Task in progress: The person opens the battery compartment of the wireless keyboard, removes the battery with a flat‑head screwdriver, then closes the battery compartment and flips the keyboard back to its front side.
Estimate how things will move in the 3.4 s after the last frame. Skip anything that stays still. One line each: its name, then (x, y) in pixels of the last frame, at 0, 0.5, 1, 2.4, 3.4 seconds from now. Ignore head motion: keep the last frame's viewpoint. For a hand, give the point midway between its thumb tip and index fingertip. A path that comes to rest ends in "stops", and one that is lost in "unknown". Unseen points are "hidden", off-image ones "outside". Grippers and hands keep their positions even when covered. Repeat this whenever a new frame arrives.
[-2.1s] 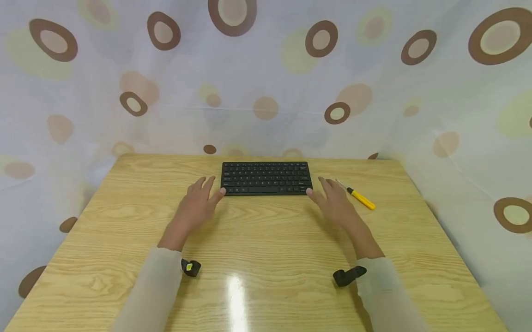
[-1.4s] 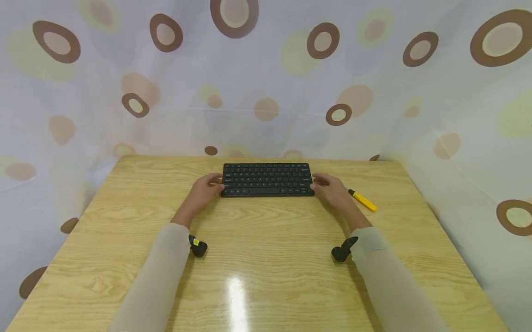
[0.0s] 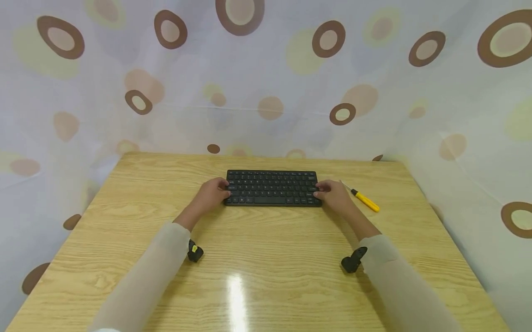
black wireless keyboard: (272, 188) (274, 200) (276, 210) (275, 212) (264, 190)
left hand: (237, 187) (237, 198) (238, 209) (237, 192) (239, 151)
right hand: (319, 188) (324, 202) (327, 212) (329, 222) (309, 221)

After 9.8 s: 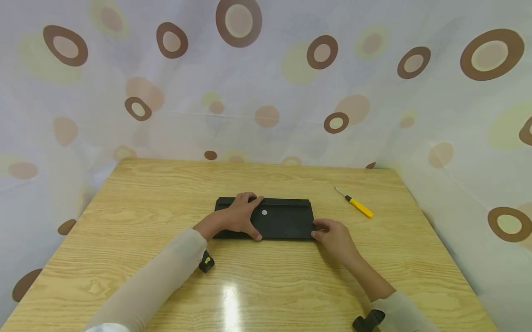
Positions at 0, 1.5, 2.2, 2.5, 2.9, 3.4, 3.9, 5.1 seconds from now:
small black battery cover: (288, 202) (294, 203) (296, 203) (296, 203) (296, 202) (296, 204) (297, 204) (262, 190)
left hand: (270, 214) (298, 201) (301, 202) (301, 202) (302, 202) (301, 203) (302, 203) (267, 189)
right hand: (317, 225) (310, 201) stops

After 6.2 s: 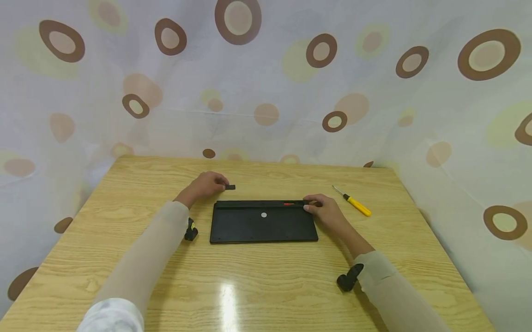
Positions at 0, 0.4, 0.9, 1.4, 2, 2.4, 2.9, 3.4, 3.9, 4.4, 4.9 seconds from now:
left hand: (234, 184) (244, 184) (271, 193) (287, 200) stops
right hand: (308, 201) (308, 201) (309, 202) (309, 202) (311, 199) (337, 191) (361, 199) (362, 206) (364, 203) (365, 192) (363, 185)

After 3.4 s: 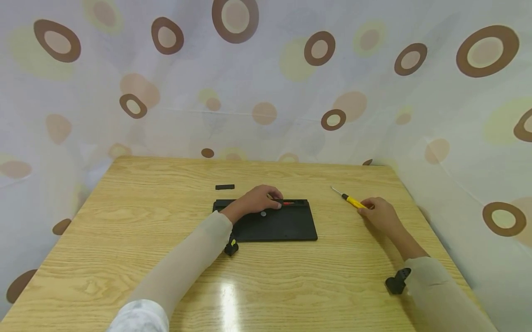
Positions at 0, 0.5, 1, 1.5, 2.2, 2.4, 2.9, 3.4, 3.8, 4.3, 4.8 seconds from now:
yellow-handled screwdriver: (352, 200) (352, 201) (350, 195) (349, 193) (334, 190) (327, 190) (318, 190) (302, 188) (306, 185) (317, 191) (320, 199)
right hand: (362, 205) (363, 201) (364, 190) (362, 184) (349, 180) (341, 180) (329, 178) (306, 175) (312, 171) (329, 177) (339, 190)

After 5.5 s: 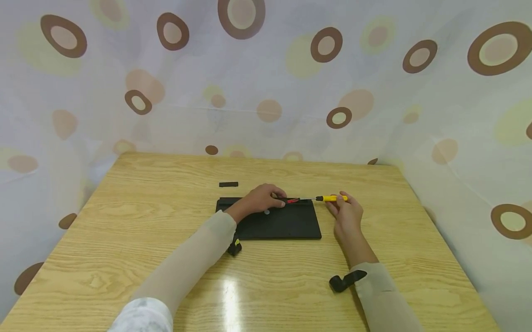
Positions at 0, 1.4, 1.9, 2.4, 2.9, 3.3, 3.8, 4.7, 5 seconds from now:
yellow-handled screwdriver: (325, 198) (328, 196) (328, 205) (325, 217) (343, 212) (369, 216) stops
right hand: (343, 192) (344, 188) (341, 203) (334, 220) (350, 216) (374, 216) (377, 220) (377, 216) (367, 206)

